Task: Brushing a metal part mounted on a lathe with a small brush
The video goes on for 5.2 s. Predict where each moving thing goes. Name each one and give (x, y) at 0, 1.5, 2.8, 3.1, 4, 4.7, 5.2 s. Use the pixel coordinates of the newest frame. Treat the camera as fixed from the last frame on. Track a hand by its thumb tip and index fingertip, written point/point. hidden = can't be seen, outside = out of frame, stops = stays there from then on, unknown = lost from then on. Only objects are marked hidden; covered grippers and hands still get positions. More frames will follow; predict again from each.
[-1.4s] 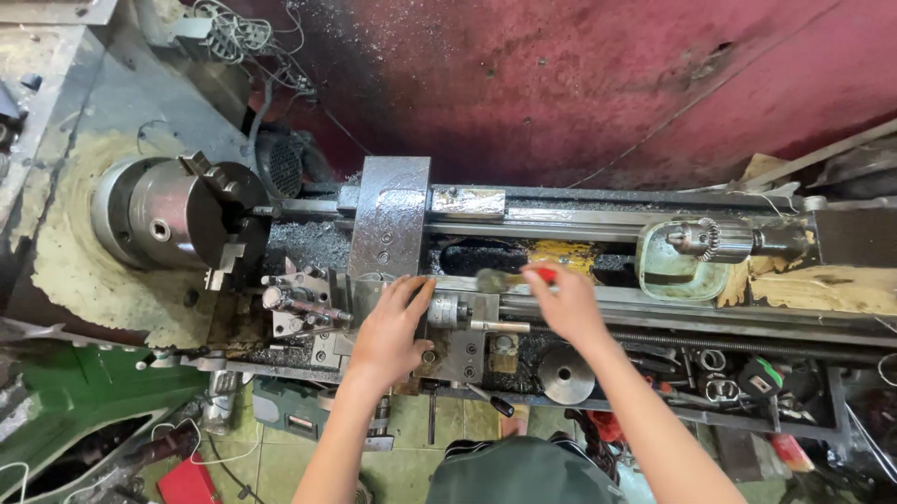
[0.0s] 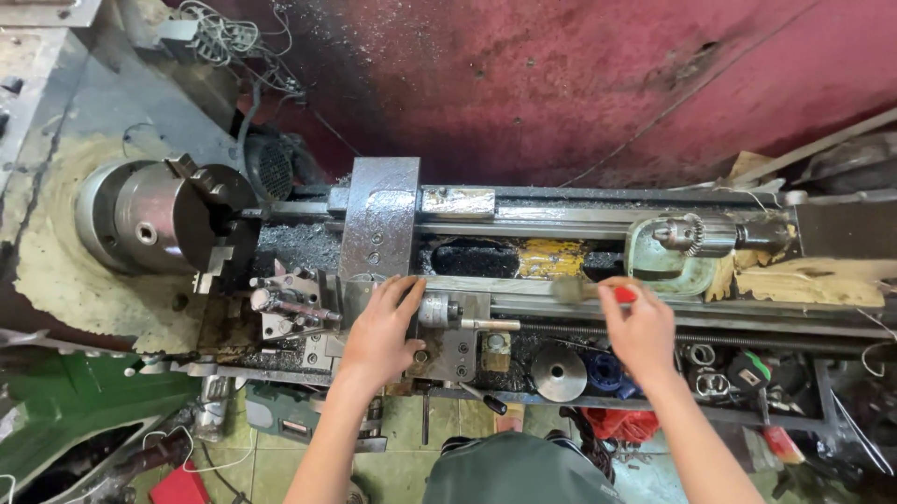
small red-handled brush: (594, 291) (561, 301) (536, 285) (562, 289) (570, 308) (542, 308) (589, 315)
right hand: (591, 292)/(599, 293) (559, 308)/(560, 303) (543, 284)/(539, 281) (564, 287)/(565, 286) (566, 313)/(569, 310) (540, 313)/(540, 312) (589, 323)/(589, 320)

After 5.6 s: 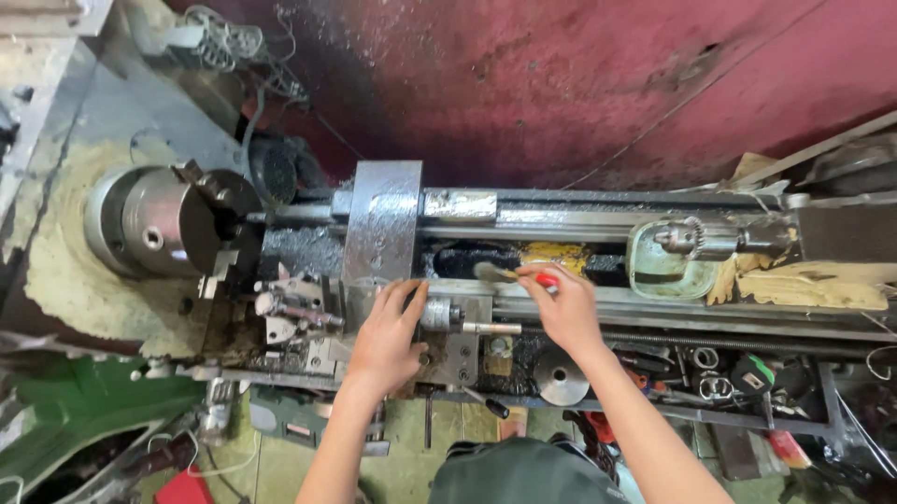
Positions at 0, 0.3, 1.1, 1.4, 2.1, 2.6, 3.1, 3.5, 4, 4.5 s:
small red-handled brush: (516, 276) (470, 275) (561, 294) (584, 294) (608, 312) (568, 315) (602, 304) (594, 316) (511, 295) (574, 301)
right hand: (519, 281)/(516, 278) (476, 279)/(471, 276) (558, 291)/(566, 298) (585, 292)/(588, 298) (610, 314)/(611, 317) (571, 323)/(570, 319) (600, 312)/(601, 308) (589, 318)/(593, 318) (521, 302)/(513, 293) (579, 309)/(574, 303)

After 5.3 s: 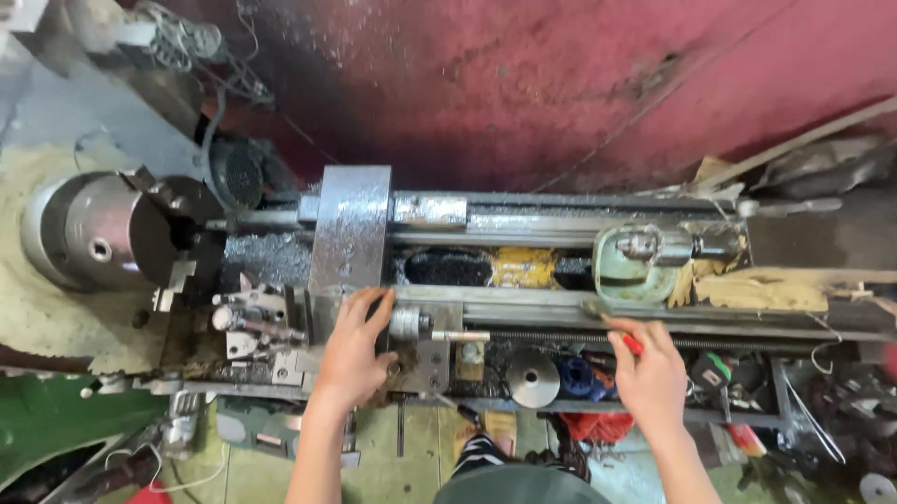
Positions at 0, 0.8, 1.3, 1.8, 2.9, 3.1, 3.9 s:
small red-handled brush: (612, 326) (532, 310) (537, 318) (550, 311) (565, 315) (533, 320) (535, 319)
left hand: (393, 354)/(392, 293) (393, 357)/(392, 294) (414, 357)/(411, 309) (414, 346)/(411, 308) (416, 338)/(411, 305) stops
right hand: (616, 336)/(610, 325) (538, 321)/(531, 313) (545, 326)/(539, 319) (560, 317)/(554, 312) (574, 322)/(567, 316) (541, 330)/(533, 321) (540, 327)/(534, 315)

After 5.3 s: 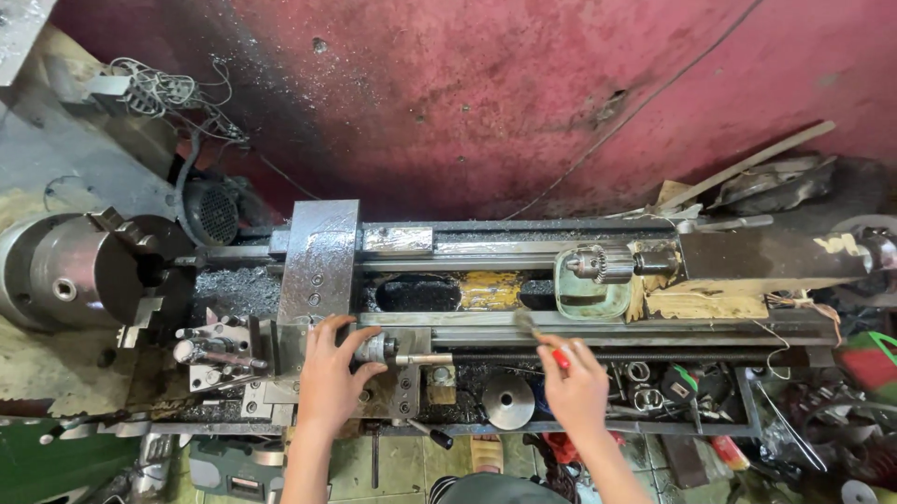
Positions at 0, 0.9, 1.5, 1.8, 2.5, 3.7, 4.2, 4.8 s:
small red-handled brush: (542, 340) (613, 324) (608, 322) (574, 343) (478, 343) (495, 326) (536, 333) (465, 326)
right hand: (543, 349)/(541, 339) (612, 331)/(613, 323) (607, 327)/(609, 320) (580, 356)/(585, 347) (485, 351)/(482, 347) (502, 335)/(497, 329) (541, 341)/(541, 336) (467, 330)/(463, 329)

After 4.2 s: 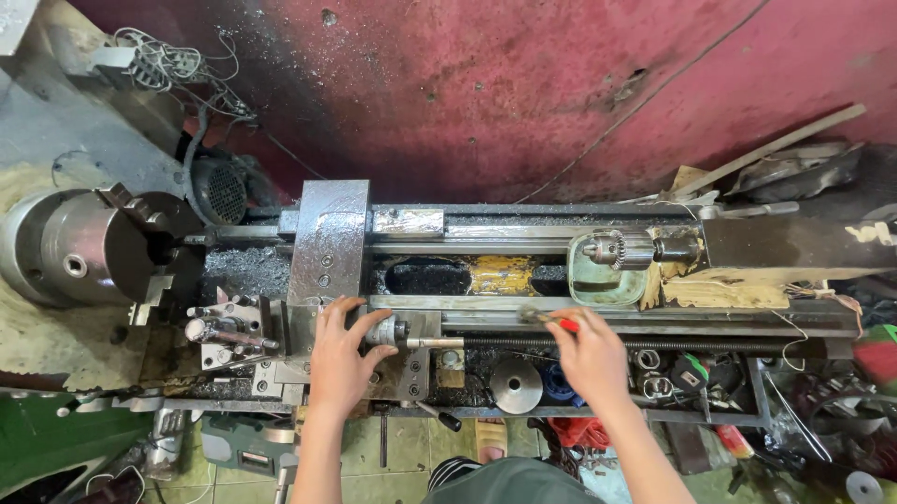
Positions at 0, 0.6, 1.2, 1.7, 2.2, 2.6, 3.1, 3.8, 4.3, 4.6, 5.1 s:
small red-handled brush: (548, 318) (476, 309) (478, 314) (561, 309) (480, 308) (564, 305) (491, 311) (535, 306) (496, 319) (581, 311) (484, 321)
right hand: (552, 326)/(552, 321) (478, 314)/(474, 312) (484, 316)/(477, 315) (567, 316)/(562, 310) (492, 312)/(483, 310) (569, 310)/(563, 304) (497, 315)/(491, 308) (540, 312)/(536, 307) (499, 329)/(496, 324) (583, 318)/(582, 314) (487, 329)/(485, 323)

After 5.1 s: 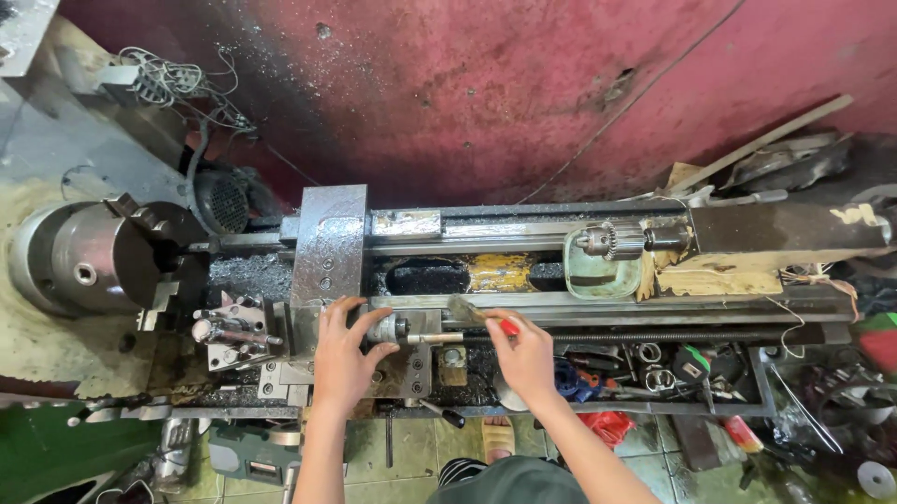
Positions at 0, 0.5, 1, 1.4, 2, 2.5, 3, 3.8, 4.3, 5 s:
small red-handled brush: (482, 316) (577, 314) (465, 299) (433, 291) (496, 306) (560, 296) (568, 300) (438, 287) (543, 311) (551, 317)
right hand: (485, 324)/(483, 318) (580, 316)/(578, 316) (469, 303)/(464, 303) (438, 290)/(433, 287) (503, 314)/(494, 307) (563, 299)/(562, 298) (574, 301)/(569, 299) (450, 289)/(444, 282) (551, 316)/(545, 310) (558, 319)/(554, 316)

